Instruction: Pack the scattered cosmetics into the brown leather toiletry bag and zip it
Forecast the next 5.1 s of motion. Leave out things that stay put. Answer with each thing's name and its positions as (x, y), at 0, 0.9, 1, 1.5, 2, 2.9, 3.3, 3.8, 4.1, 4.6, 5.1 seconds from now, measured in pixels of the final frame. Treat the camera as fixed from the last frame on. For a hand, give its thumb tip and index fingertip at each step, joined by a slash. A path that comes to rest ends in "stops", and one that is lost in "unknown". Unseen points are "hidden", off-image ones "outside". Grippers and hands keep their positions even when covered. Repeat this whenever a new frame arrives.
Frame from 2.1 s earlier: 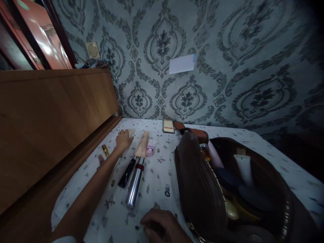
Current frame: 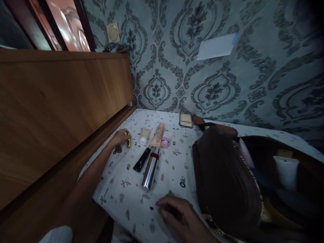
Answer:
small gold cosmetic bottle: (129, 141) (133, 145) (135, 146) (138, 142) (150, 149) (173, 175) (175, 171) (171, 172) (171, 174) (209, 202) outside
brown leather toiletry bag: (258, 189) (258, 189) (258, 189) (258, 189) (258, 189) (258, 189) (258, 189) (258, 189) (258, 189) (258, 189) (269, 205)
left hand: (131, 134)/(129, 132) (130, 143)/(136, 143) (131, 144)/(137, 145) (136, 145)/(136, 142) (150, 150)/(149, 149) (164, 168)/(166, 163) (168, 179)/(166, 167) (164, 176)/(164, 166) (162, 175)/(163, 168) (163, 170)/(173, 163) (233, 190)/(271, 203)
right hand: (162, 209)/(156, 207) (162, 210)/(156, 206) (163, 212)/(156, 206) (163, 217)/(154, 205) (163, 197)/(158, 194) (181, 168)/(176, 169) (183, 169)/(181, 170) (186, 169)/(177, 162) (182, 172)/(174, 163) (234, 225)/(221, 197) outside

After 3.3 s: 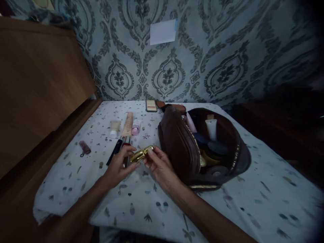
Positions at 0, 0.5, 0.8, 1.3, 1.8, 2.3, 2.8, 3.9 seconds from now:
small gold cosmetic bottle: (142, 154) (139, 156) (138, 157) (159, 169) (267, 138) (202, 132) (188, 134) (188, 136)
brown leather toiletry bag: (202, 148) (202, 148) (202, 148) (202, 148) (210, 155) (211, 154) (214, 154) (224, 156)
left hand: (138, 163)/(136, 152) (135, 162)/(134, 153) (133, 161)/(134, 154) (132, 156)/(139, 147) (183, 153)/(204, 153) (178, 151)/(199, 150) (179, 152)/(200, 150) (181, 154)/(201, 151)
right hand: (148, 150)/(148, 151) (150, 149)/(144, 145) (147, 153)/(141, 147) (181, 181)/(171, 163) (289, 136)/(274, 128) (204, 132)/(198, 131) (192, 135)/(186, 134) (193, 137)/(186, 135)

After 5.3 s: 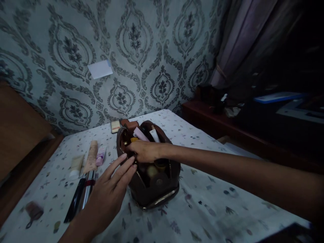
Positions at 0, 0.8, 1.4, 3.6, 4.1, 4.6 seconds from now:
large peach cosmetic tube: (92, 157) (92, 157) (89, 155) (63, 195) (78, 205) (123, 192)
left hand: (122, 178)/(136, 167) (90, 176)/(99, 164) (91, 159)/(88, 156) (65, 190)/(70, 180) (77, 198)/(85, 177) (110, 166)/(121, 159)
right hand: (136, 157)/(130, 159) (130, 148)/(122, 149) outside outside outside/(65, 242) (135, 198)/(115, 188)

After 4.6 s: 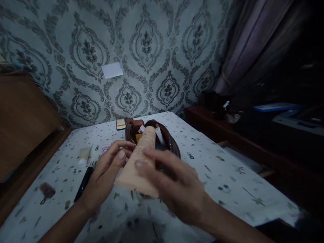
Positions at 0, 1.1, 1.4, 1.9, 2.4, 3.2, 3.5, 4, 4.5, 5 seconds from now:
large peach cosmetic tube: (140, 162) (148, 141) (145, 142) (152, 130) (148, 140) (141, 154) (141, 152) (139, 146) (136, 145) (136, 145)
brown leather toiletry bag: (161, 145) (159, 159) (157, 157) (156, 156) (157, 156) (156, 157) (156, 157) stops
left hand: (126, 148)/(133, 146) (142, 167)/(148, 160) (141, 166)/(149, 160) (140, 167)/(148, 159) stops
right hand: (147, 170)/(133, 160) (147, 136)/(151, 141) (146, 138)/(143, 134) (157, 112)/(157, 109) (149, 118)/(145, 116) (132, 137)/(133, 137) (136, 138)/(136, 142) (136, 142)/(137, 146) (135, 142)/(140, 149) (135, 142)/(141, 149)

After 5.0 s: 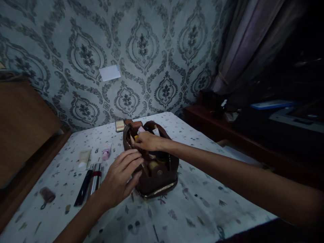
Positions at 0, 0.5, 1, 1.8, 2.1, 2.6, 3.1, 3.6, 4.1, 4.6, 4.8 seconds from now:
pink lip gloss: (48, 195) (48, 195) (48, 195) (48, 195) (48, 195) (48, 195) (48, 195) (45, 197) (41, 199) (93, 186) (105, 189)
brown leather toiletry bag: (152, 161) (153, 159) (152, 159) (150, 155) stops
left hand: (138, 171)/(145, 161) (138, 171)/(145, 161) (136, 171)/(144, 159) (77, 172)/(79, 169) (85, 183)/(83, 176) (86, 182)/(85, 179) (84, 163)/(77, 160) (65, 168)/(63, 169) (48, 185)/(46, 186) (87, 176)/(88, 175) (101, 182)/(100, 177)
right hand: (134, 144)/(140, 150) (133, 140)/(140, 148) (137, 131)/(140, 140) (142, 152)/(136, 148) (118, 206)/(107, 209) (111, 210)/(107, 216) (108, 209)/(110, 216) (110, 207)/(111, 215) (109, 208)/(112, 214) (107, 199)/(105, 199) (109, 196)/(107, 203)

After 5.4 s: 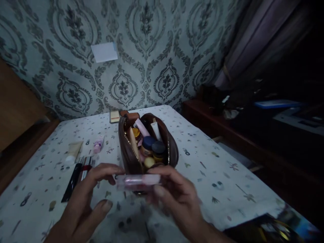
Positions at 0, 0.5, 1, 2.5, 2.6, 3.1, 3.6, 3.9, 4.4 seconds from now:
pink lip gloss: (139, 181) (169, 136) (148, 136) (141, 147) (141, 147) (141, 147) (141, 147) (141, 147) hidden
brown leather toiletry bag: (148, 150) (149, 154) (148, 154) (147, 155) (148, 155) (150, 156) stops
left hand: (107, 192)/(117, 170) (130, 167)/(136, 157) (132, 166)/(135, 156) (132, 166)/(138, 155) (133, 163)/(140, 152) (143, 154)/(141, 156) (156, 126)/(154, 125) (154, 128)/(163, 133) (156, 132)/(166, 137)
right hand: (153, 185)/(147, 175) (176, 141)/(172, 130) (152, 131)/(150, 128) (150, 130)/(146, 131) (158, 129)/(154, 122) (166, 136)/(157, 126) (167, 135)/(162, 123) (167, 134)/(163, 123) (167, 134)/(161, 128)

